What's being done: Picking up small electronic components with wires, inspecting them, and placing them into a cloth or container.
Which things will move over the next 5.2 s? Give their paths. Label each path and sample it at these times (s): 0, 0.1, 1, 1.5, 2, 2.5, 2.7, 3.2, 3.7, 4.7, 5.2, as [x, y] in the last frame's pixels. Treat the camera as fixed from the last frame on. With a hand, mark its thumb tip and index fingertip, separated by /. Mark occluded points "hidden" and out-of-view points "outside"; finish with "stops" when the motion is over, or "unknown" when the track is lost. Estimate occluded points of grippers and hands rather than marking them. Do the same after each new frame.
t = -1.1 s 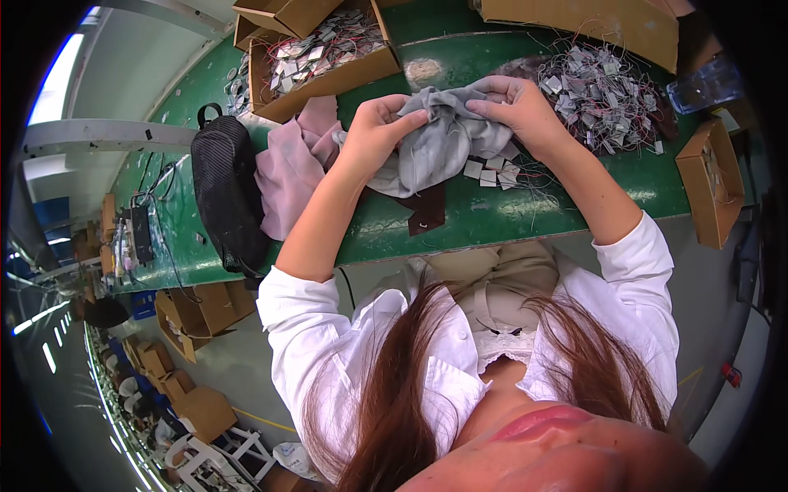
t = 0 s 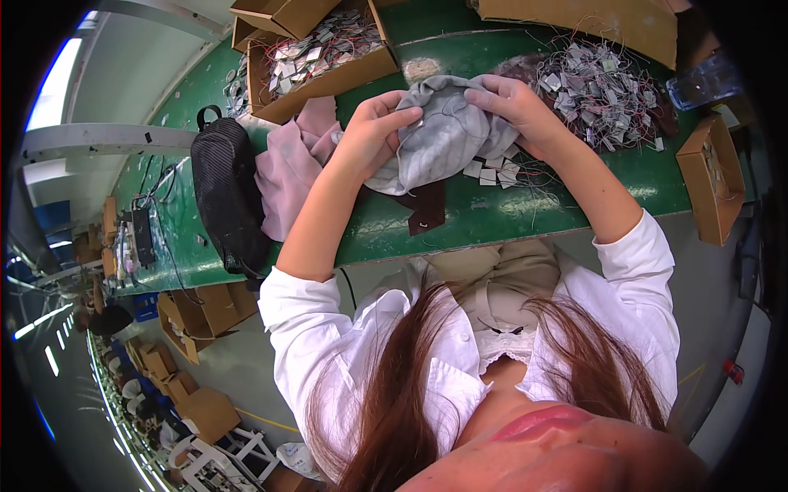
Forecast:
small square wired component: hidden hidden hidden [404, 90] [339, 73] [445, 118] [441, 116] [450, 134] [447, 125] [436, 116] [431, 115]
small square wired component: hidden hidden hidden [479, 72] [530, 44] [450, 119] [449, 119] [454, 134] [453, 125] [439, 114] [434, 114]
left hand: [417, 105]/[427, 98] [413, 102]/[426, 98] [400, 95]/[410, 89] [406, 100]/[418, 93] [331, 77]/[342, 67] [421, 112]/[432, 101] [435, 125]/[441, 110] [454, 148]/[454, 114] [454, 146]/[453, 108] [440, 130]/[427, 109] [437, 128]/[440, 110]
right hand: [470, 90]/[456, 95] [471, 95]/[459, 99] [475, 128]/[461, 114] [495, 75]/[476, 71] [551, 55]/[521, 44] [464, 130]/[455, 103] [464, 133]/[456, 106] [461, 145]/[456, 121] [462, 120]/[455, 111] [494, 85]/[485, 81] [464, 135]/[449, 104]

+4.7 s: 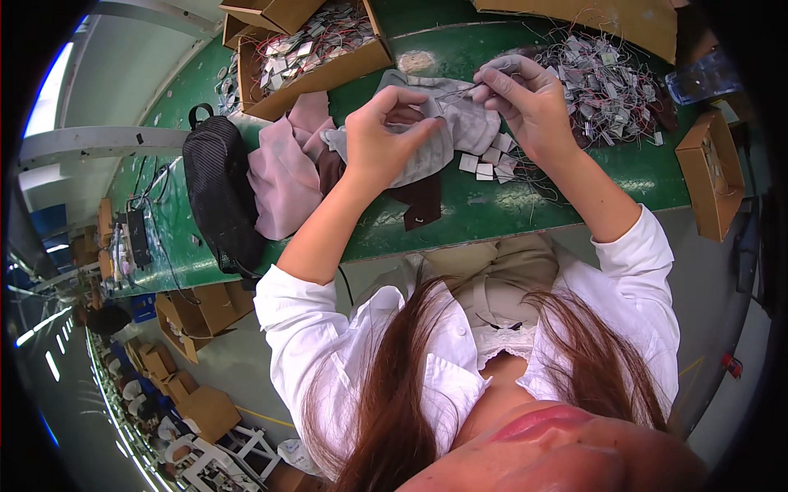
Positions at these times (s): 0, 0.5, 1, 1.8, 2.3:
left hand: [435, 124]/[422, 103] [432, 122]/[436, 104] [418, 112]/[415, 100] [417, 124]/[415, 104] [440, 131]/[431, 104]
right hand: [491, 78]/[481, 74] [461, 129]/[444, 98] [477, 101]/[483, 100] [463, 123]/[469, 117] [543, 115]/[553, 140]

